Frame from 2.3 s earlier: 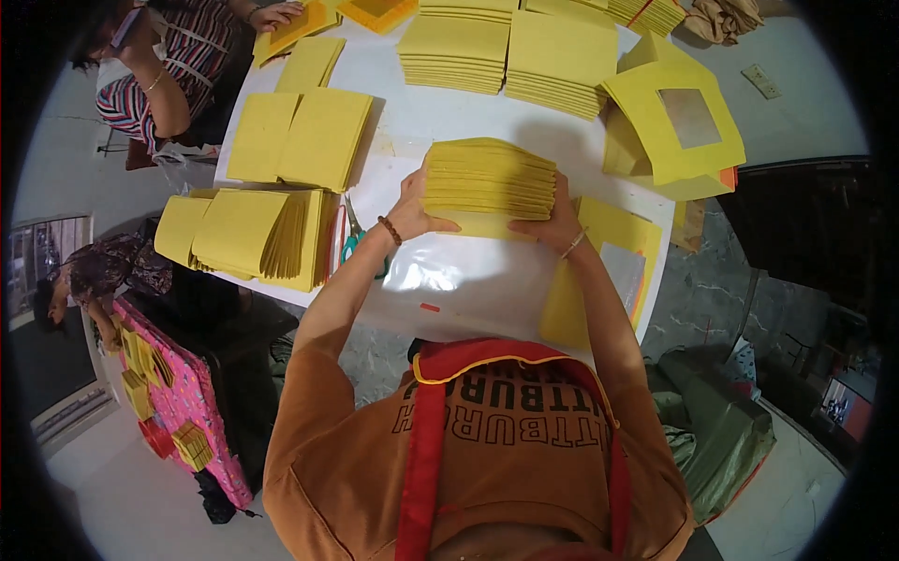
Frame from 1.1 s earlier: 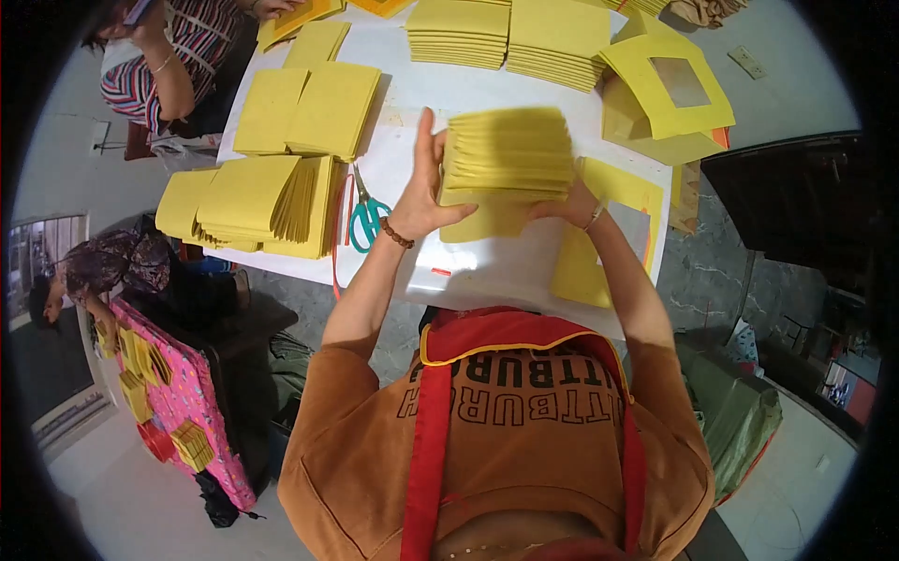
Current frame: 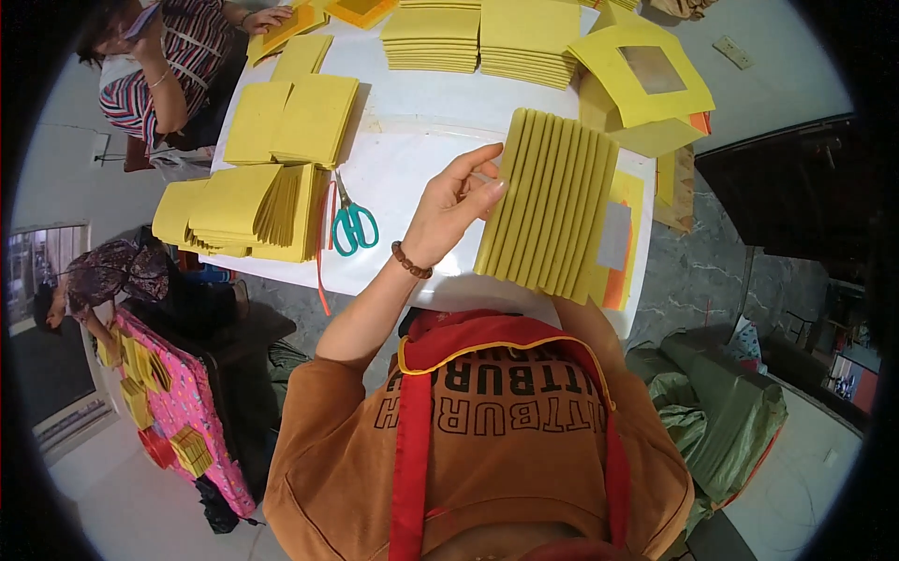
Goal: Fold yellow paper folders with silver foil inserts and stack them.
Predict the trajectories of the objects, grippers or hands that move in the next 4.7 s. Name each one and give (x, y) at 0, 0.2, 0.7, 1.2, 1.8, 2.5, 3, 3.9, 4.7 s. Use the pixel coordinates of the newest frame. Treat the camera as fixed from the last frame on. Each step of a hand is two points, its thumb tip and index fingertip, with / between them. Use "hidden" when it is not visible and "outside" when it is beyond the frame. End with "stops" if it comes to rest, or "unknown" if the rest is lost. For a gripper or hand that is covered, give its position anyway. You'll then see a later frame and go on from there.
thick stack of folded yellow papers: (548, 205) (556, 211) (589, 221) (608, 235) (601, 236) (592, 215) (570, 184) (600, 197) (493, 108)
folded yellow paper folder: hidden hidden hidden hidden hidden hidden (592, 197) (439, 152) (456, 191)
left hand: (501, 188)/(500, 150) (522, 202)/(514, 156) (563, 217)/(557, 159) (597, 240)/(592, 169) (587, 236)/(598, 212) (605, 247)/(593, 211) (587, 237)/(574, 214) (426, 159)/(432, 157) (459, 81)/(443, 77)
right hand: (515, 241)/(482, 218) (543, 217)/(508, 197) (604, 225)/(567, 204) (618, 216)/(581, 197) (623, 227)/(585, 195) (605, 220)/(570, 198) (583, 214)/(563, 186) (646, 212)/(616, 190) (514, 89)/(496, 92)

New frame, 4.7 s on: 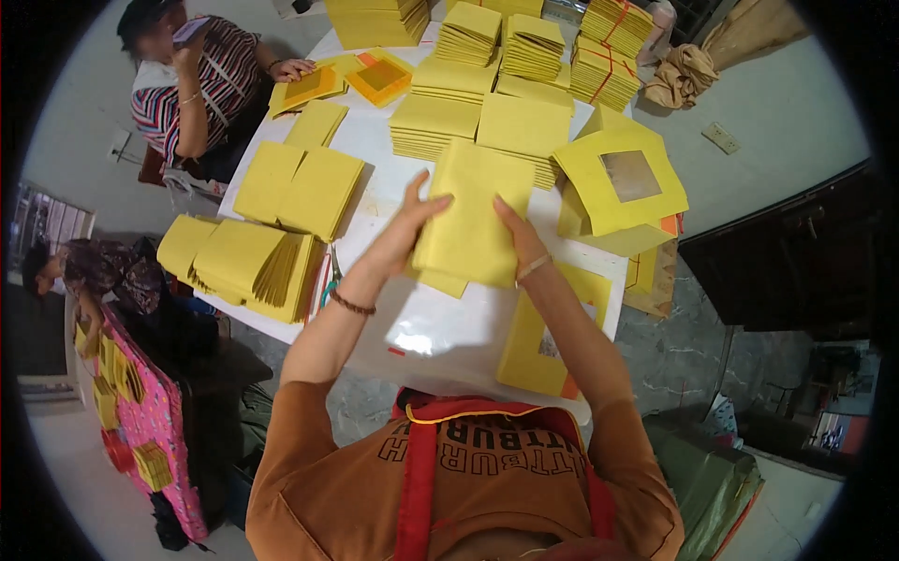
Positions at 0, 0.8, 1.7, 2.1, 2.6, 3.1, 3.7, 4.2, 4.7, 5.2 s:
thick stack of folded yellow papers: (475, 213) (443, 74) (444, 80) (445, 81) (451, 73) (442, 77) (447, 78) (429, 84) stops
left hand: (446, 191)/(435, 178) (424, 49)/(435, 58) (426, 60)/(438, 69) (430, 57)/(441, 68) (444, 56)/(420, 58) (421, 70)/(426, 78) (426, 75)/(431, 75) (401, 55)/(377, 58) (515, 276)/(510, 258) (520, 327)/(505, 301)
right hand: (496, 196)/(481, 196) (459, 65)/(462, 68) (468, 71)/(495, 78) (461, 80)/(480, 75) (468, 65)/(490, 65) (455, 67)/(464, 70) (453, 91)/(476, 84) (505, 203)/(499, 180) (638, 312)/(632, 293) (591, 333)/(591, 314)

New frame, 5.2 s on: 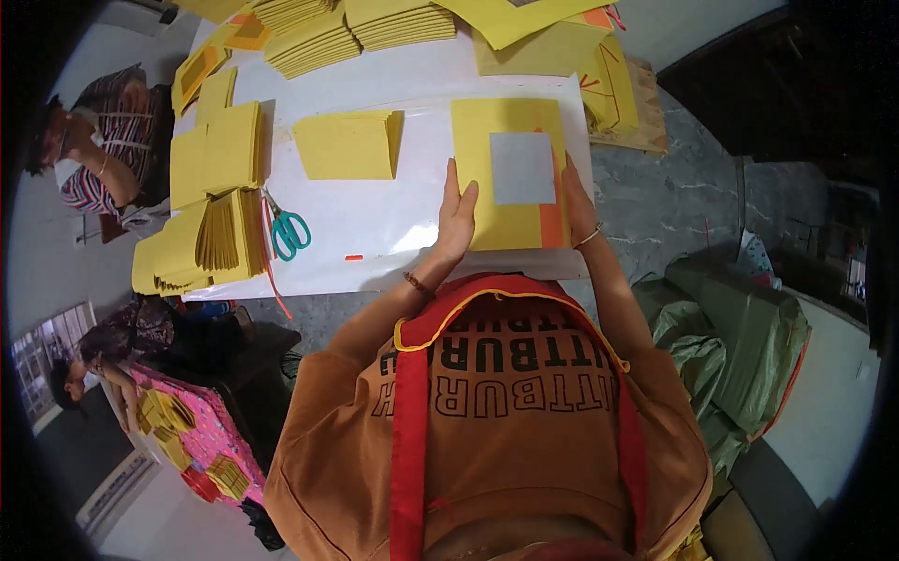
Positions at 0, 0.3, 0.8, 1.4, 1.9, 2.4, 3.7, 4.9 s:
folded yellow paper folder: (348, 144) (348, 144) (370, 131) (358, 138) stops
left hand: (474, 184)/(454, 163) (417, 189)/(419, 158) (392, 160)/(395, 135) (426, 178)/(422, 144) (467, 171)/(454, 149) (496, 250)/(509, 217) (497, 217)/(493, 217) (504, 228)/(510, 217)
right hand: (563, 169)/(560, 150) (563, 172)/(563, 153) (573, 169)/(565, 157) (579, 168)/(567, 156) (574, 171)/(562, 158) (553, 210)/(550, 195) (576, 194)/(549, 194) (566, 206)/(553, 195)

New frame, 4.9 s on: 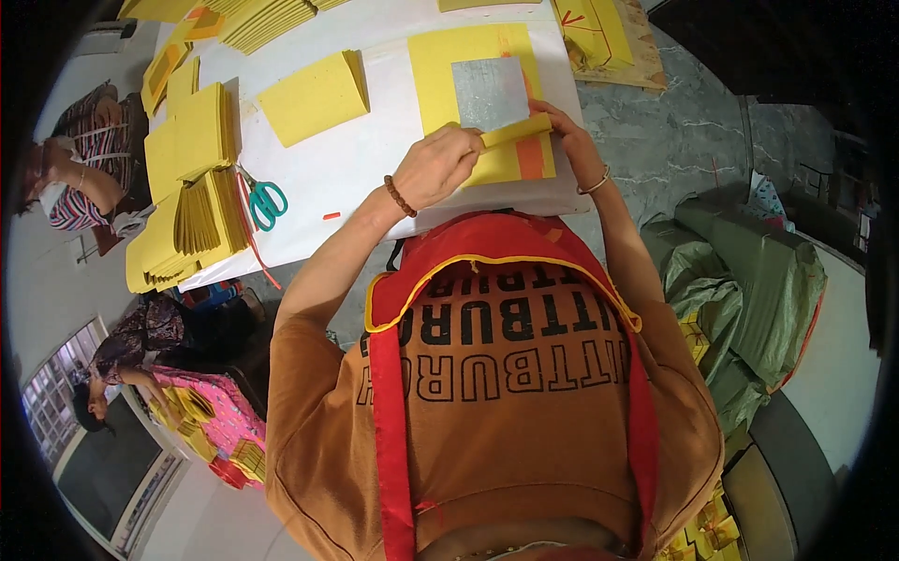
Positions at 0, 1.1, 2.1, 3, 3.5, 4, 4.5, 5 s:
yellow paper folder with silver foil: (478, 93) (488, 128) (480, 110) (486, 110) (312, 95) (330, 100) (314, 100) (314, 100)
yellow paper folder with silver foil: hidden (469, 45) (469, 45) (469, 45) (469, 45) (469, 45) (469, 45) (480, 98)
left hand: (479, 162)/(484, 149) (444, 156)/(442, 146) (481, 133)/(481, 92) (503, 150)/(510, 110) (314, 119)/(314, 86) (336, 128)/(342, 90) (466, 157)/(472, 115) (485, 157)/(479, 155)
right hand: (549, 132)/(533, 122) (541, 168)/(530, 147) (531, 121)/(540, 98) (552, 130)/(543, 107) (589, 113)/(577, 100) (571, 124)/(569, 107) (547, 133)/(544, 117) (549, 131)/(542, 120)

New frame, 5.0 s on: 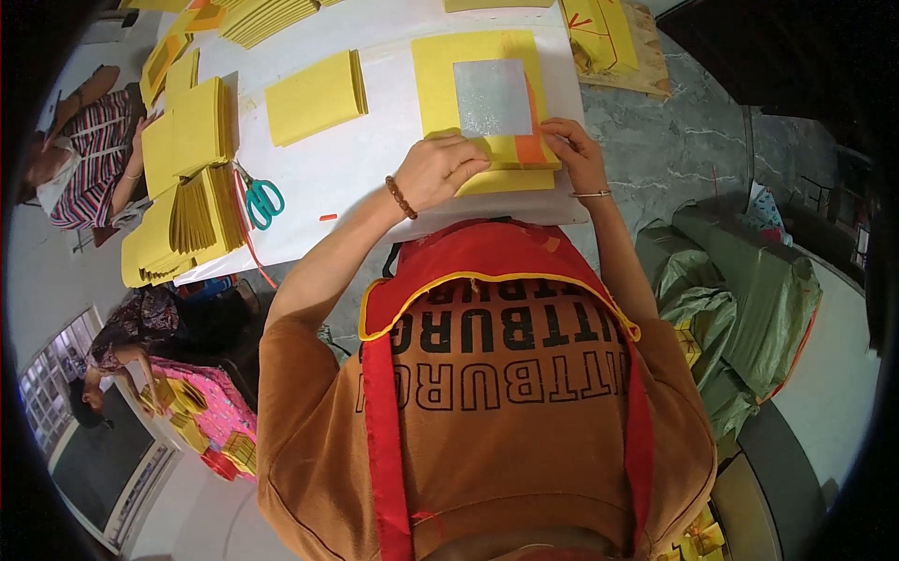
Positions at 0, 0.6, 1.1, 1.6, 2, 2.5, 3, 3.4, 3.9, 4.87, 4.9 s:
yellow paper folder with silver foil: (482, 104) (480, 98) (483, 99) (485, 119) (494, 135) (485, 130) (483, 133) (489, 127) (355, 68) (315, 99) (314, 97)
left hand: (483, 166)/(478, 163) (476, 156)/(477, 156) (477, 165)/(478, 153) (437, 149)/(451, 128) (451, 168)/(444, 164) (446, 138)/(440, 132) (505, 199)/(515, 146) (491, 175)/(503, 129) (339, 109)/(350, 60) (332, 136)/(339, 89) (332, 136)/(338, 89)
right hand: (550, 140)/(543, 128) (549, 137)/(541, 126) (540, 153)/(537, 133) (563, 147)/(563, 122) (540, 169)/(536, 144) (532, 147)/(536, 116) (534, 156)/(542, 119) (537, 176)/(530, 143) (599, 122)/(586, 110) (542, 149)/(538, 135) (540, 149)/(536, 136)

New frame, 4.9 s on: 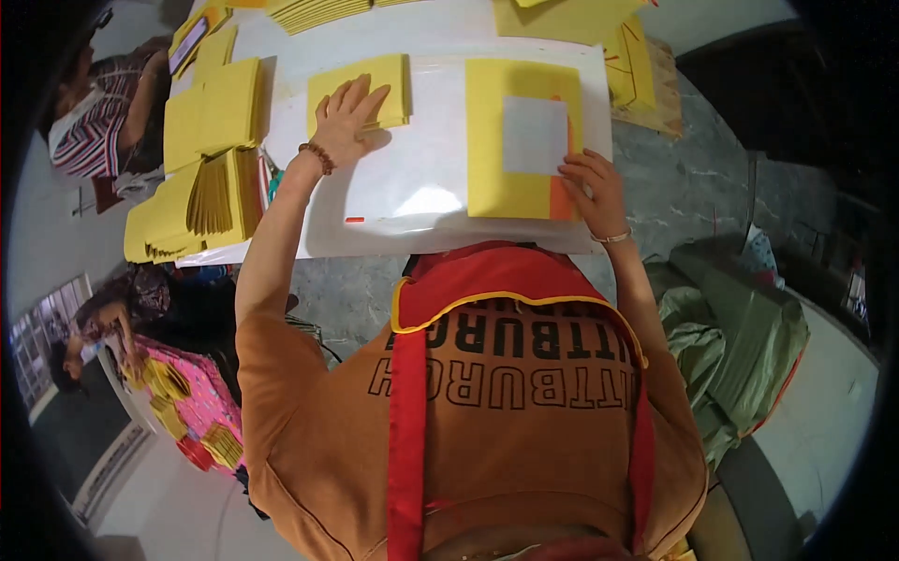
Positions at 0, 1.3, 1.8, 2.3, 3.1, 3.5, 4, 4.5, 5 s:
yellow paper folder with silver foil: (524, 137) (524, 132) (529, 132) (530, 182) (527, 139) (524, 141) (527, 150) (525, 142) (350, 86)
left hand: (369, 136)/(385, 89) (517, 179)/(516, 181) (490, 199)/(513, 167) (471, 199)/(491, 189) (483, 133)/(473, 119) (532, 206)/(544, 157) (538, 180)/(557, 151) (544, 166)/(558, 136) (349, 112)/(368, 78)
right hand: (572, 181)/(570, 168) (588, 160)/(567, 162) (565, 183)/(566, 169) (565, 224)/(559, 207) (565, 155)/(574, 138) (563, 160)/(574, 138) (574, 190)/(570, 160) (598, 160)/(614, 131) (621, 163)/(625, 144)

